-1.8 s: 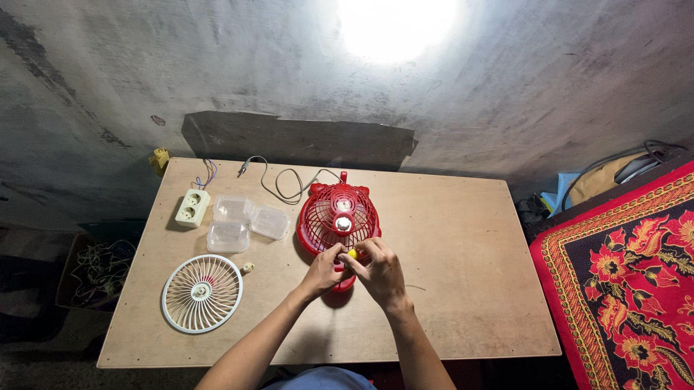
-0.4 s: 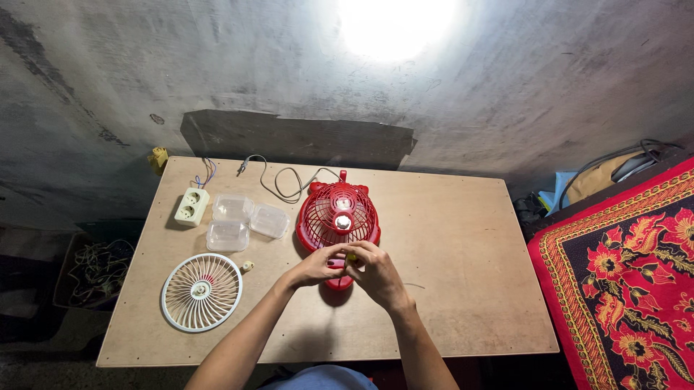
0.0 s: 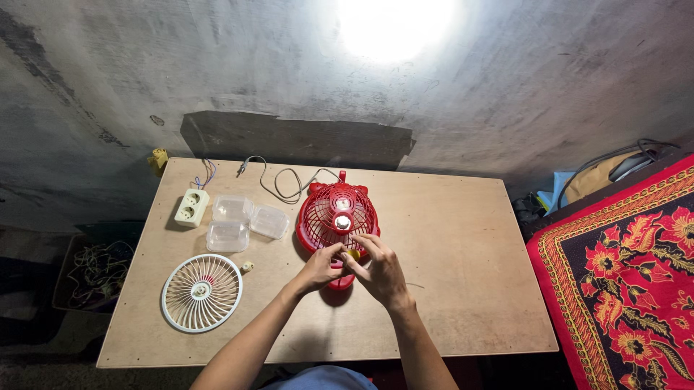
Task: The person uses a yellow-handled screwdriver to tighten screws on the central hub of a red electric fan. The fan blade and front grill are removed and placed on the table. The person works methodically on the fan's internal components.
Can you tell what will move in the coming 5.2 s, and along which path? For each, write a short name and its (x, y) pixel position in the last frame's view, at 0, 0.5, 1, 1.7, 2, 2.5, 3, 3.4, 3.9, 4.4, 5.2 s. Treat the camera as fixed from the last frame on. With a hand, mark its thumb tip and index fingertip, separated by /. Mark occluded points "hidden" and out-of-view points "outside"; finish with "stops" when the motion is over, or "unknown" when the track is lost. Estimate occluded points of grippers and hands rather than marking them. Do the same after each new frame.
right hand: (346, 257)/(353, 237) (348, 262)/(346, 245) (347, 253)/(356, 238) (349, 259)/(349, 236) (346, 257)/(356, 248) (347, 271)/(342, 249) (345, 260)/(350, 248) (348, 269)/(341, 244) (344, 258)/(352, 249) (343, 264)/(346, 239) (346, 265)/(345, 237)

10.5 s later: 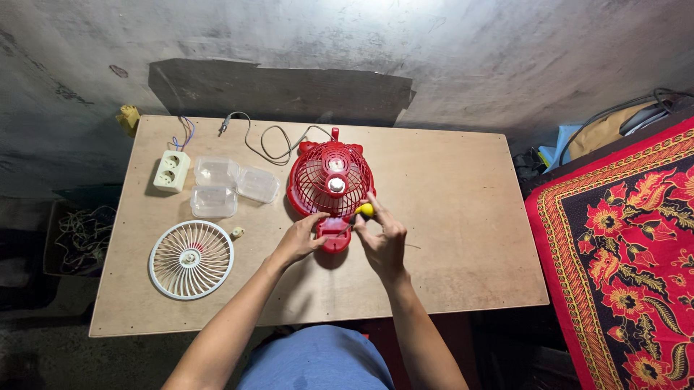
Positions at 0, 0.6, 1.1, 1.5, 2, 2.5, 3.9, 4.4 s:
yellow-handled screwdriver: (362, 211) (385, 197) (382, 195) (365, 204) (353, 210) stops
left hand: (327, 239)/(326, 215) (336, 242)/(336, 214) (335, 245)/(337, 216) (337, 240)/(337, 219) (343, 232)/(350, 208) (354, 225)/(347, 214) (351, 227)/(353, 203) (347, 225)/(352, 212)
right hand: (359, 216)/(369, 191) (385, 200)/(393, 182) (380, 200)/(387, 182) (365, 211)/(370, 190) (353, 216)/(352, 195) (348, 208)/(361, 206) (352, 215)/(352, 198) (354, 210)/(354, 191)

